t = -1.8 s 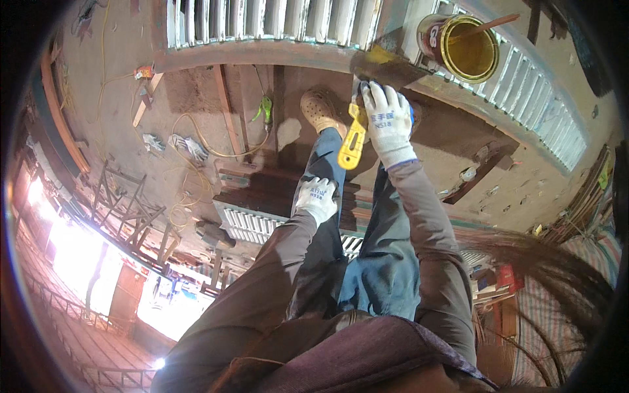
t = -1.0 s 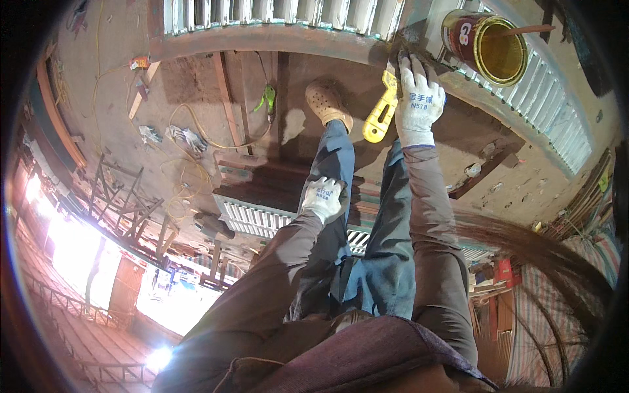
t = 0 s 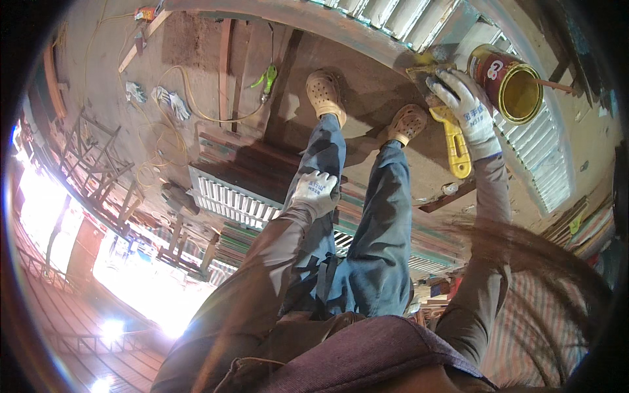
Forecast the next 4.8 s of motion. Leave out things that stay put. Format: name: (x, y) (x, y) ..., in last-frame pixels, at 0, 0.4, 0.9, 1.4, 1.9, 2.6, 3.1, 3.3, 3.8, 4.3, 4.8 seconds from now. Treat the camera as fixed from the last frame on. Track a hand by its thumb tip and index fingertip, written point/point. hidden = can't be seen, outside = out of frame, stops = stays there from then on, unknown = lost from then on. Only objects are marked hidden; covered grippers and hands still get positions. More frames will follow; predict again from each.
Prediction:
yellow-handled putty knife: (448, 122) (436, 98) (409, 155) (388, 160) (365, 133) (408, 139) (350, 107) (445, 149) (410, 148) (387, 122) (339, 108)
left hand: (336, 192)/(331, 184) (341, 194)/(336, 188) (342, 192)/(338, 187) (334, 192)/(332, 187) (331, 192)/(328, 183) (321, 181)/(319, 175) (331, 159)/(325, 153) (306, 128)/(300, 119) (540, 82)/(541, 37) (538, 65)/(529, 46) (524, 81)/(524, 70)
right hand: (444, 103)/(431, 82) (432, 82)/(424, 63) (414, 136)/(412, 120) (398, 143)/(400, 128) (381, 120)/(380, 103) (413, 119)/(426, 106) (365, 99)/(370, 81) (457, 138)/(462, 132) (423, 141)/(434, 130) (410, 108)/(412, 96) (354, 99)/(362, 86)

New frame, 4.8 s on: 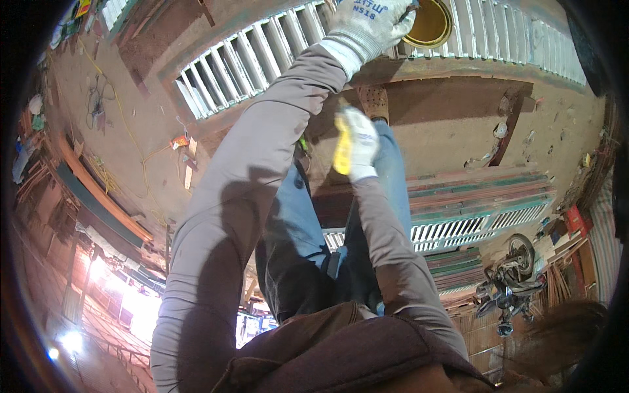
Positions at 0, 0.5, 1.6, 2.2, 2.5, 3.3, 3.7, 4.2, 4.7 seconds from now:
yellow-handled putty knife: (343, 138) (378, 129) (483, 104) (460, 111) (438, 66) (446, 104) (374, 115) (361, 103) (332, 101)
wooden stirring stick: hidden hidden outside (406, 12) (400, 7) (394, 13) (393, 2) stops
left hand: (407, 16)/(402, 5) (406, 5)/outside (371, 3)/outside (370, 9)/(366, 9) (371, 12)/(370, 7) (375, 35)/(345, 5) (268, 174)/(256, 159) (274, 210)/(272, 204) (275, 212)/(274, 205)
right hand: (348, 124)/(347, 112) (378, 114)/(381, 106) (479, 87)/(476, 84) (433, 103)/(441, 92) (404, 69)/(411, 51) (415, 97)/(417, 85) (370, 103)/(375, 89) (360, 95)/(362, 82) (336, 96)/(336, 84)

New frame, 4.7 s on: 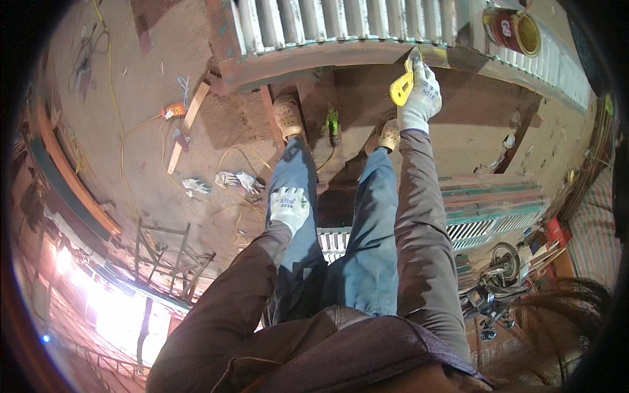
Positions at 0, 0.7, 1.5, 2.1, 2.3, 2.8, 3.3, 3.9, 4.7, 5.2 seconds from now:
yellow-handled putty knife: (406, 79) (274, 94) (312, 114) (445, 99) (462, 97) (406, 97) (420, 98) (437, 107) (449, 128) (437, 109)
right hand: (413, 75)/(415, 63) (284, 87)/(291, 71) (328, 99)/(321, 85) (446, 81)/(447, 65) (462, 85)/(465, 70) (413, 86)/(409, 69) (435, 86)/(433, 76) (433, 84)/(435, 77) (446, 108)/(447, 100) (434, 90)/(431, 83)

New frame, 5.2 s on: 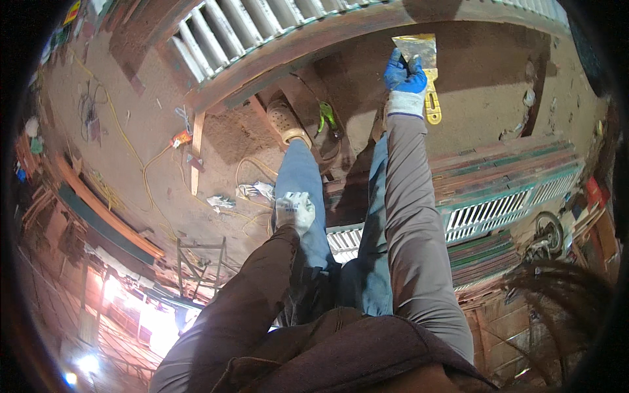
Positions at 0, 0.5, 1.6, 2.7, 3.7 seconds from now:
yellow-handled putty knife: (429, 77) (462, 72) (301, 90) (238, 138) (294, 78)
right hand: (420, 55)/(415, 48) (437, 44)/(435, 45) (301, 69)/(279, 59) (236, 128)/(228, 115) (283, 67)/(267, 55)

